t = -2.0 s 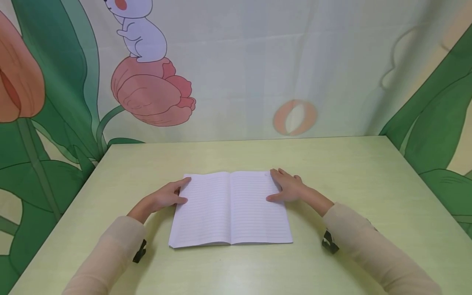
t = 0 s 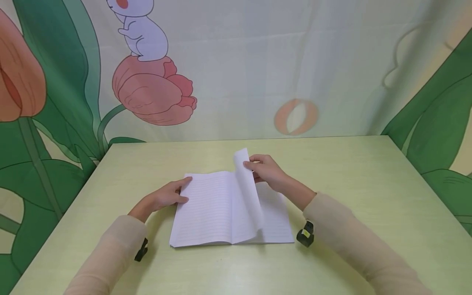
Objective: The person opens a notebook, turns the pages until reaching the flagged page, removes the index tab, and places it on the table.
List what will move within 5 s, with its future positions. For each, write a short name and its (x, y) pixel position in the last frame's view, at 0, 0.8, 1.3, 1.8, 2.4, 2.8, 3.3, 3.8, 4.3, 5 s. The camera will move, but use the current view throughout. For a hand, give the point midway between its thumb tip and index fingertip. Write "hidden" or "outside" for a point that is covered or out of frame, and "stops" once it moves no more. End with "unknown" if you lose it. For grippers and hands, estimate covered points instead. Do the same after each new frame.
left hand: (194, 184) (192, 177) (193, 183) (193, 183) (194, 183) (193, 183) (194, 179) (194, 173) stops
right hand: (244, 164) (215, 185) (237, 183) (262, 183) (262, 193) unknown

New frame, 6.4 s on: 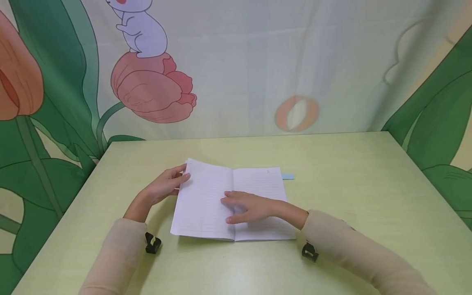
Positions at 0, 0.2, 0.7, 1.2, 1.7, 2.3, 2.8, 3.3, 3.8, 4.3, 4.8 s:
right hand: (226, 205) (234, 201) (264, 186) unknown

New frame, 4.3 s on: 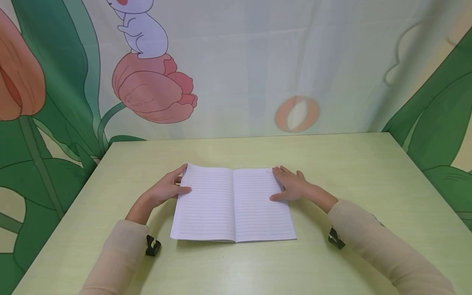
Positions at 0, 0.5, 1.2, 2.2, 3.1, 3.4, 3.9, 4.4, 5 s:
right hand: (269, 179) (263, 180) (226, 205) (257, 192) (270, 192) (267, 192) (251, 194) (227, 197) (220, 219)

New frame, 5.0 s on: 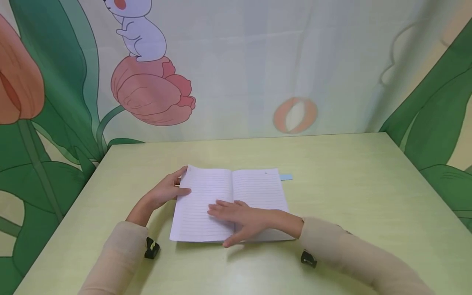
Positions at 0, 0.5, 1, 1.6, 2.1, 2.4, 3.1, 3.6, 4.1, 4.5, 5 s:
right hand: (219, 219) (263, 184) (266, 185) (266, 186) (260, 190) (248, 197) (221, 229) (222, 234) (257, 188) unknown

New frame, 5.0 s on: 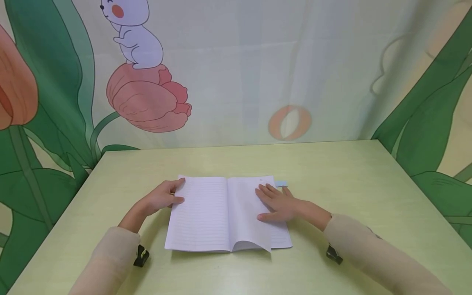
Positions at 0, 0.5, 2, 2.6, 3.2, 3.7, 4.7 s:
right hand: (255, 198) (237, 208) (239, 203) (263, 189) unknown

